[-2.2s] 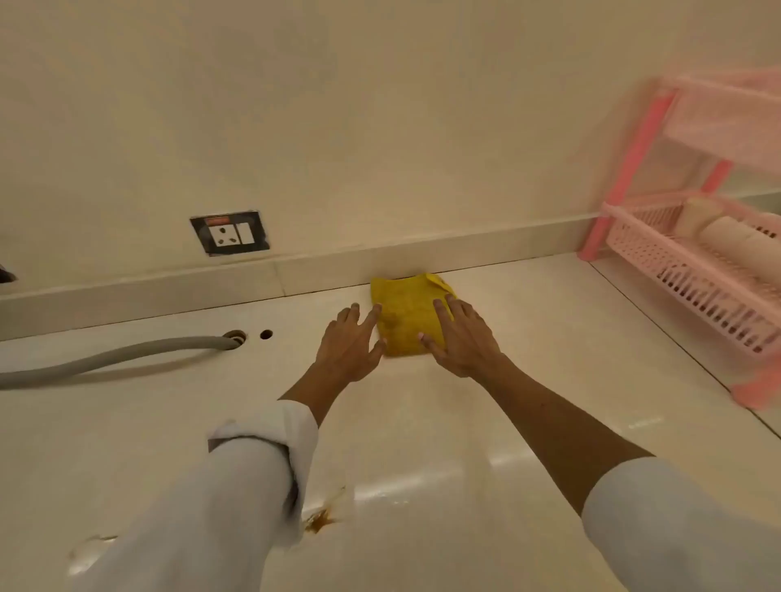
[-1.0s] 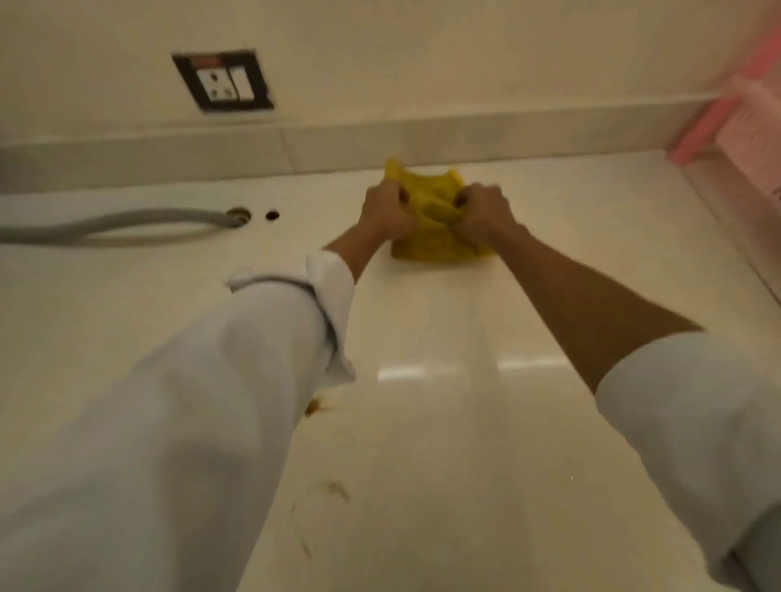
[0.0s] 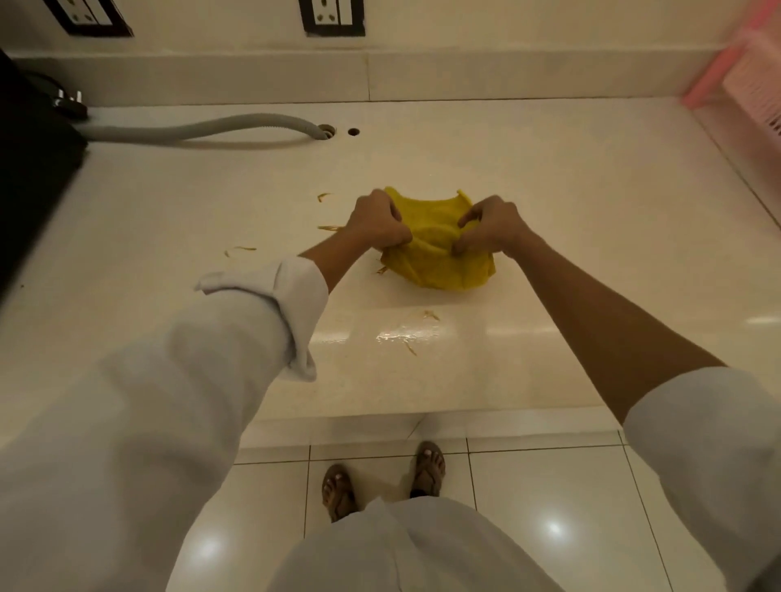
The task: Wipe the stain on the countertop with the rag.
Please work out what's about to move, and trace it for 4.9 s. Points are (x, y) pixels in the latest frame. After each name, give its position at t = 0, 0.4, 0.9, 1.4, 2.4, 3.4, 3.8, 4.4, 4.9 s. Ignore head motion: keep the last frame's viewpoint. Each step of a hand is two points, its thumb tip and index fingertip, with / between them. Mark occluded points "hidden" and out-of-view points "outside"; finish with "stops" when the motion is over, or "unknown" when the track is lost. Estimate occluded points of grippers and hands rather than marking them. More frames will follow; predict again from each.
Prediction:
yellow rag: (436, 240) (425, 265) (426, 264) (430, 260) (335, 193) (246, 258) (297, 258) (277, 224) (214, 282)
left hand: (405, 238)/(397, 223) (399, 269)/(385, 240) (234, 307)/(201, 281) (186, 318)/(151, 291) (189, 317)/(156, 287) (187, 324)/(146, 283) (187, 331)/(145, 287) (182, 320)/(140, 281) (140, 314)/(115, 284)
right hand: (449, 252)/(460, 228) (435, 270)/(463, 233) (388, 270)/(419, 240) (400, 247)/(420, 237) (292, 186)/(325, 164) (191, 266)/(223, 225) (259, 254)/(277, 225) (235, 218)/(262, 193) (159, 282)/(194, 242)

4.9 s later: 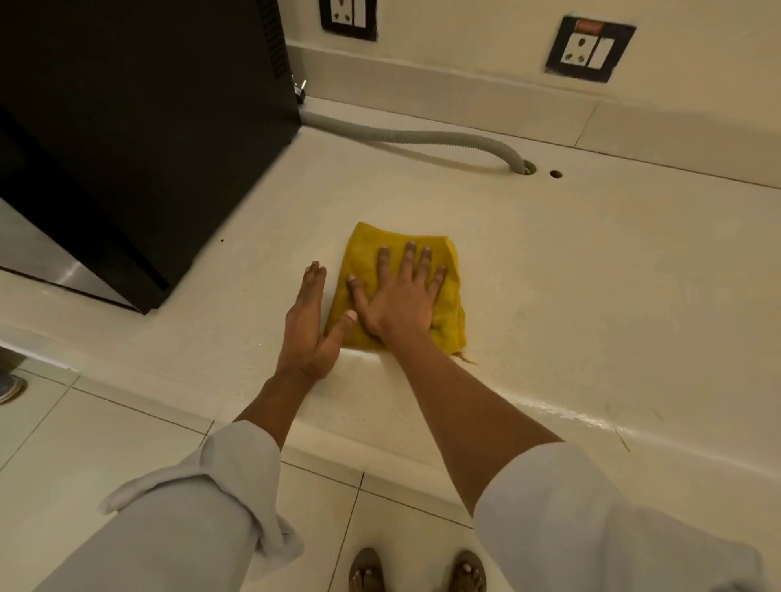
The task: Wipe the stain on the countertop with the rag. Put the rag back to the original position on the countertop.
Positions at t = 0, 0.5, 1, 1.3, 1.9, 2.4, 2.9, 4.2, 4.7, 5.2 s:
yellow rag: (400, 290) (412, 344) (502, 395) (593, 420) (606, 347) (485, 339) (523, 415) (656, 405) (763, 259) outside
left hand: (348, 306)/(320, 267) (353, 322)/(330, 275) (379, 339)/(342, 285) (382, 344)/(344, 287) (382, 336)/(348, 282) (383, 330)/(356, 290) (487, 383)/(470, 337) (609, 397)/(613, 362) (711, 258)/(709, 220) (752, 180)/(754, 157)
right hand: (355, 276)/(390, 245) (365, 328)/(403, 292) (459, 370)/(498, 335) (548, 386)/(590, 358) (565, 318)/(605, 299) (442, 318)/(480, 286) (477, 387)/(512, 350) (711, 404)/(750, 367) outside outside

